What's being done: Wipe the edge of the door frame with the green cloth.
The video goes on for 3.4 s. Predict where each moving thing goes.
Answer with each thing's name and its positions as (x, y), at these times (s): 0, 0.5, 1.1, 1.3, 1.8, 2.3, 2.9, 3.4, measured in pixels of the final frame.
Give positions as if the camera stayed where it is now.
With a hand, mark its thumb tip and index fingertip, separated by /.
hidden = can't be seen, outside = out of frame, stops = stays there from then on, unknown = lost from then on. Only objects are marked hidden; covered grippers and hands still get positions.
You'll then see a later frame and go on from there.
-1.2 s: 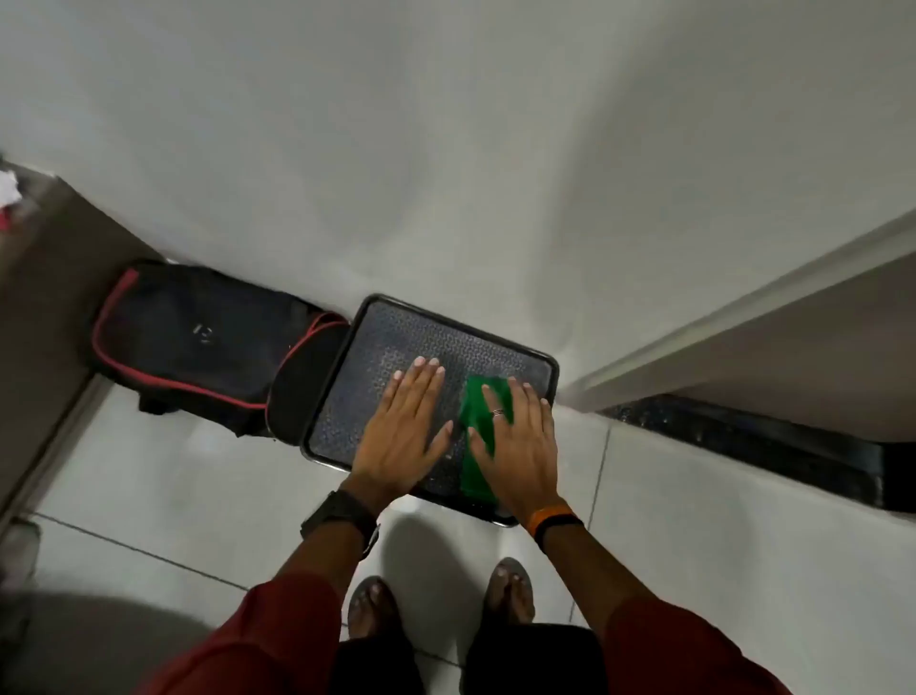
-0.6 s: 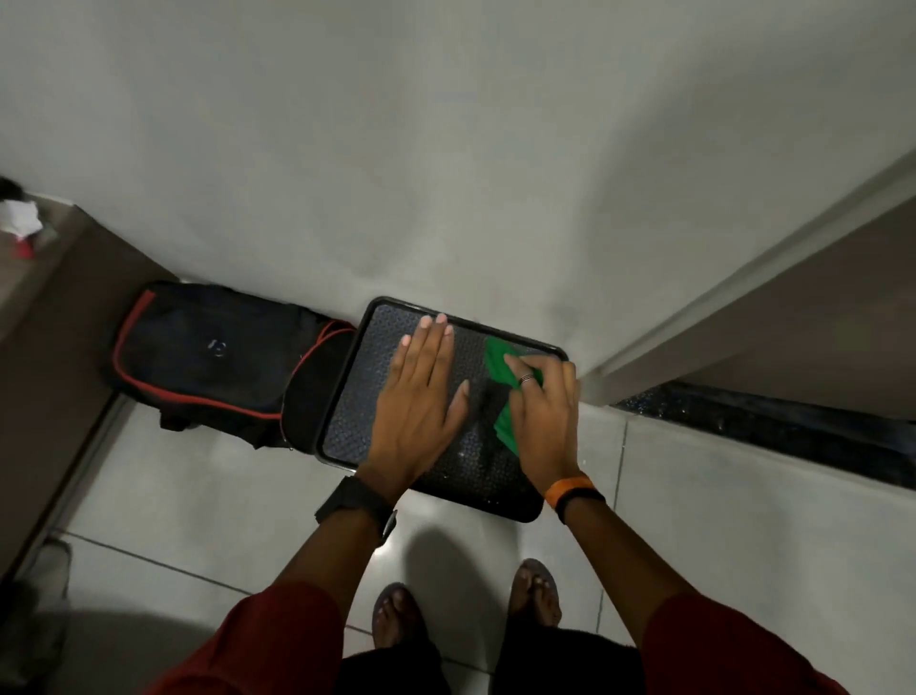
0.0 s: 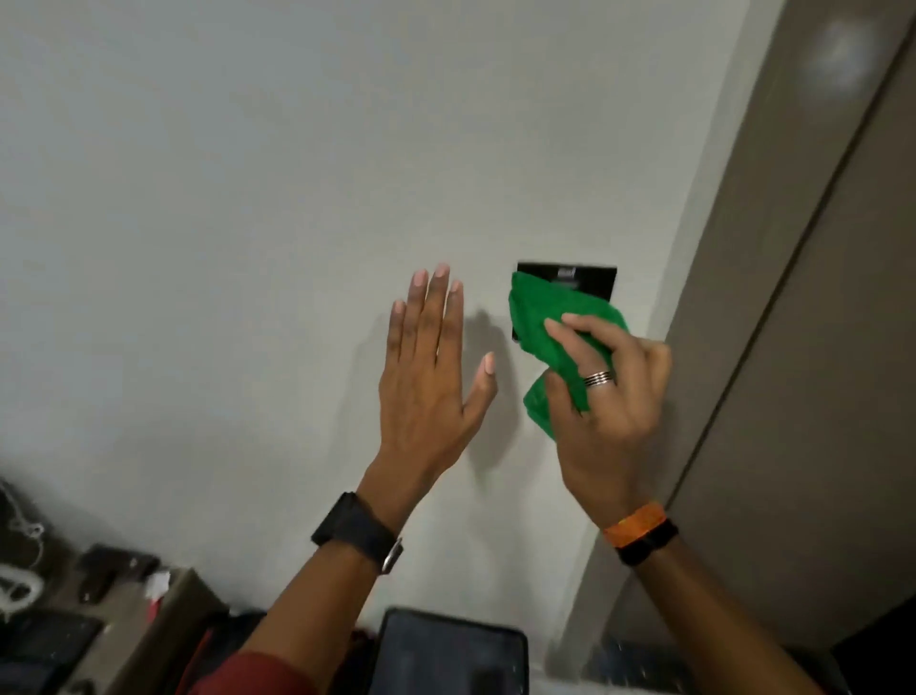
green cloth: (561, 344) outside outside (851, 31) outside outside (841, 19) (675, 325)
left hand: (483, 346)/(449, 281) outside outside outside outside outside outside (565, 306)/(563, 232)
right hand: (566, 351)/(565, 324) outside outside (773, 32)/outside outside outside (784, 23)/outside (671, 322)/(684, 275)

